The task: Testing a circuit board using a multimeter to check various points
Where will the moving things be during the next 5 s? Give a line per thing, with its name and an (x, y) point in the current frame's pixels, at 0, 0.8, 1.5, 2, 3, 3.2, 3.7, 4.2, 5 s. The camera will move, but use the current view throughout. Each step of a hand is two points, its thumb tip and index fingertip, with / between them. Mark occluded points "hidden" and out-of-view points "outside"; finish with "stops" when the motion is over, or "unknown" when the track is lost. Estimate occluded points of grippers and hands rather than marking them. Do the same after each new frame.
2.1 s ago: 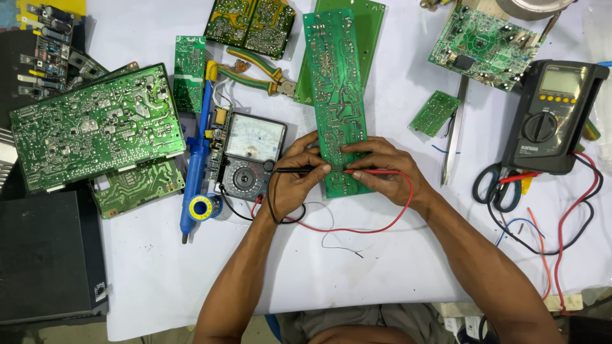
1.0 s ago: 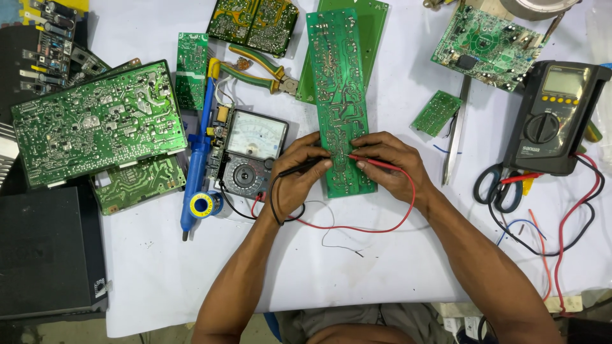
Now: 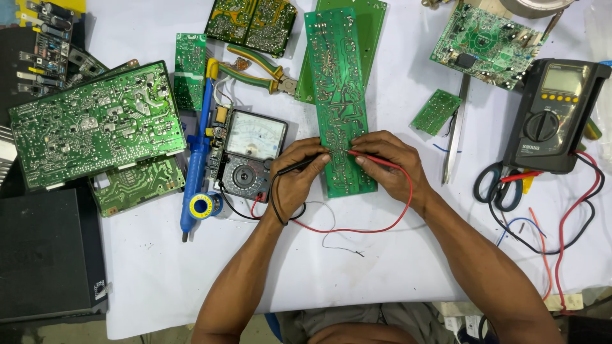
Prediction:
black multimeter probe: (303, 163) (305, 165) (301, 160) (301, 159) (299, 153) (302, 148) (304, 148) (304, 152) (304, 155)
red multimeter probe: (375, 160) (370, 165) (370, 155) (370, 151) (365, 145) (365, 142) (363, 143) (366, 146) (375, 149)
left hand: (327, 155)/(327, 150) (328, 156)/(326, 150) (326, 150)/(325, 144) (326, 148)/(325, 142) (321, 139)/(322, 134) (325, 133)/(323, 128) (327, 135)/(326, 129) (329, 142)/(329, 136) (328, 146)/(329, 141)
right hand: (357, 159)/(353, 148) (351, 160)/(347, 150) (352, 151)/(350, 142) (353, 147)/(351, 137) (350, 141)/(347, 128) (350, 137)/(347, 123) (347, 138)/(345, 126) (351, 142)/(347, 132) (355, 146)/(352, 137)

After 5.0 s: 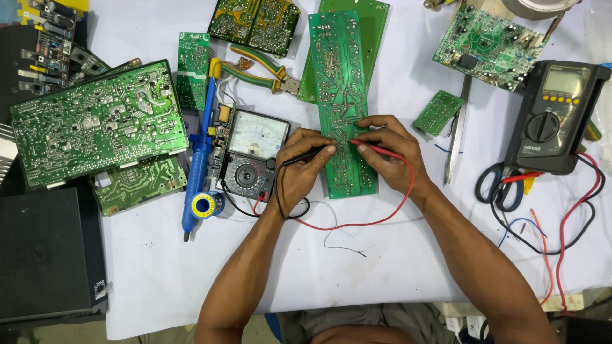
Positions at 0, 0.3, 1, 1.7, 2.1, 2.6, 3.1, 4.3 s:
right hand: (359, 147)/(356, 137) (361, 144)/(356, 135) (362, 149)/(357, 141) (372, 141)/(368, 135) (368, 141)/(365, 135) (364, 153)/(359, 145) stops

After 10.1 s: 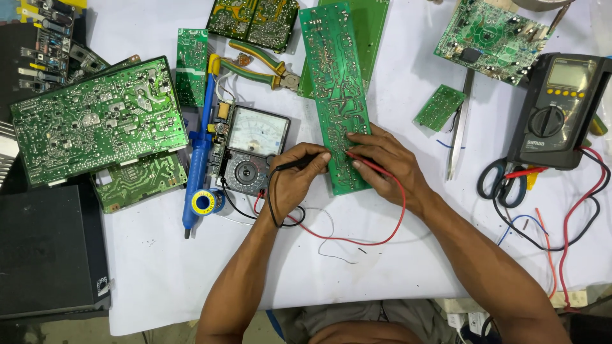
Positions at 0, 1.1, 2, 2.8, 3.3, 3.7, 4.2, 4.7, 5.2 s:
right hand: (353, 162)/(349, 152) (357, 166)/(352, 158) (358, 166)/(352, 160) (358, 165)/(353, 161) (355, 171)/(350, 167) (356, 170)/(351, 166) (357, 169)/(353, 165) (358, 166)/(352, 159) (360, 163)/(354, 156)

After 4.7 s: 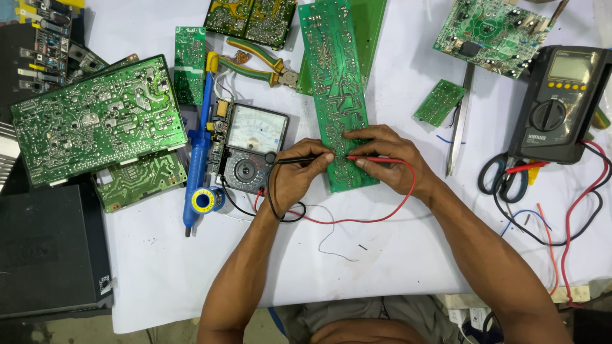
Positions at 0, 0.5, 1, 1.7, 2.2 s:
right hand: (357, 162)/(351, 155) (359, 159)/(353, 152) (358, 157)/(353, 149) (357, 156)/(352, 150) (358, 150)/(353, 141)

